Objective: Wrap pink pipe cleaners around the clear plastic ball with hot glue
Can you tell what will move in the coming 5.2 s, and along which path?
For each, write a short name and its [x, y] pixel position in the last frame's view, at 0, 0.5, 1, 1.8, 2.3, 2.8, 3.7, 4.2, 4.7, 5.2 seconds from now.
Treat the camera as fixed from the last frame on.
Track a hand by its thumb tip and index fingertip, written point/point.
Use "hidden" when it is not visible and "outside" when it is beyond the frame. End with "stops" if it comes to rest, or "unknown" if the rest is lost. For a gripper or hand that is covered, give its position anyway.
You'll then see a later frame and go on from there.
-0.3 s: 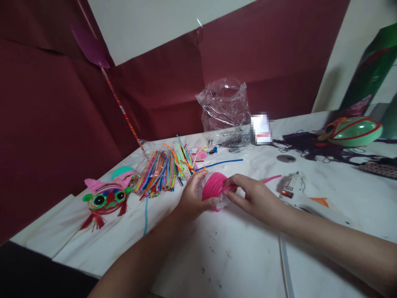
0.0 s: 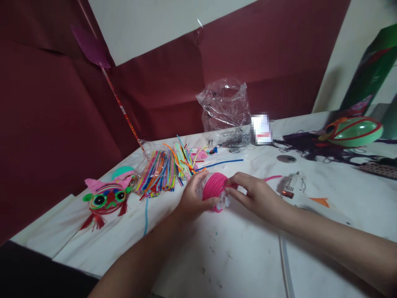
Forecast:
clear plastic ball wrapped with pink pipe cleaners: [214, 190] [214, 190] [213, 187] [206, 181] [207, 183] [208, 185] [215, 190] stops
white hot glue gun: [293, 187] [293, 187] [293, 187] hidden hidden [286, 192] [269, 212] [270, 213] [280, 202] [278, 202]
left hand: [222, 199]/[208, 174] [222, 201]/[209, 174] [216, 197]/[204, 171] [195, 178]/[199, 170] unknown
right hand: [228, 186]/[226, 189] [229, 186]/[228, 192] [240, 172]/[232, 168] unknown

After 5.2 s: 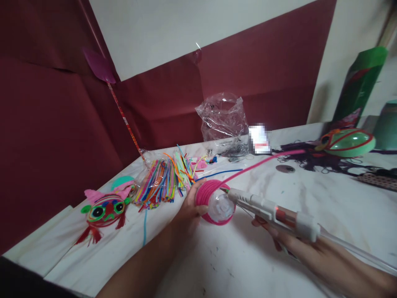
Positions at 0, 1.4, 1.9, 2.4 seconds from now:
clear plastic ball wrapped with pink pipe cleaners: [215, 202] [214, 202] [215, 202] [206, 194]
white hot glue gun: [277, 215] [279, 224] [274, 226] hidden
right hand: [268, 224]/[259, 227] [266, 236]/[255, 229] [267, 240]/[258, 237] unknown

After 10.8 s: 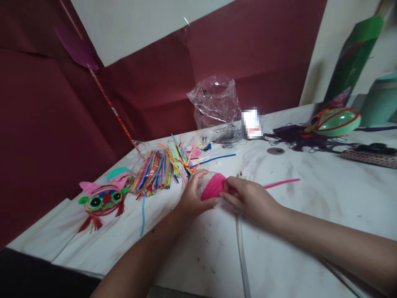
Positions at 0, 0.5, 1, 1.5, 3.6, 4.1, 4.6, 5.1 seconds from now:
white hot glue gun: [239, 213] [239, 213] [239, 213] [239, 213] [248, 189] [248, 189] [250, 186] [251, 183]
left hand: [221, 200]/[209, 173] [218, 202]/[206, 173] [217, 200]/[205, 173] [222, 201]/[207, 175] [207, 189]/[198, 170] stops
right hand: [224, 193]/[229, 196] [225, 191]/[227, 198] [226, 188]/[228, 195] [226, 191]/[225, 199] [246, 195]/[243, 203] [246, 195]/[245, 205] unknown

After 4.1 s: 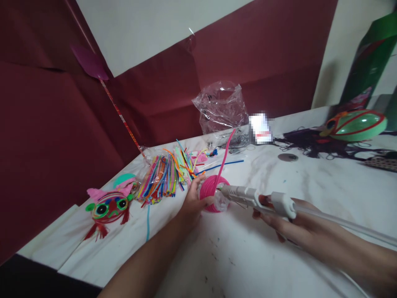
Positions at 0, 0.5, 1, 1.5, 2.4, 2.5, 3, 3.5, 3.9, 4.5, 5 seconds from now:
white hot glue gun: [261, 201] [262, 198] [264, 194] [263, 194] [264, 194] [264, 193] [264, 193] [262, 199] stops

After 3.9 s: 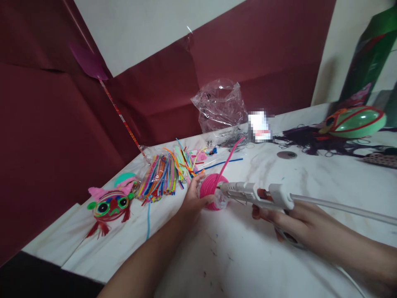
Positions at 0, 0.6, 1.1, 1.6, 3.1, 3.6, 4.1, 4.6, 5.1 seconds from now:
white hot glue gun: [260, 195] [259, 198] [260, 195] [259, 198] [263, 190] [264, 188] [264, 185] [264, 187] [261, 198]
right hand: [258, 206]/[259, 226] [258, 207]/[256, 220] [258, 207]/[257, 223] [258, 207]/[257, 222] [263, 201]/[260, 216] [262, 198]/[261, 216] [264, 195]/[269, 220] [262, 199]/[269, 219] [262, 208]/[259, 223]

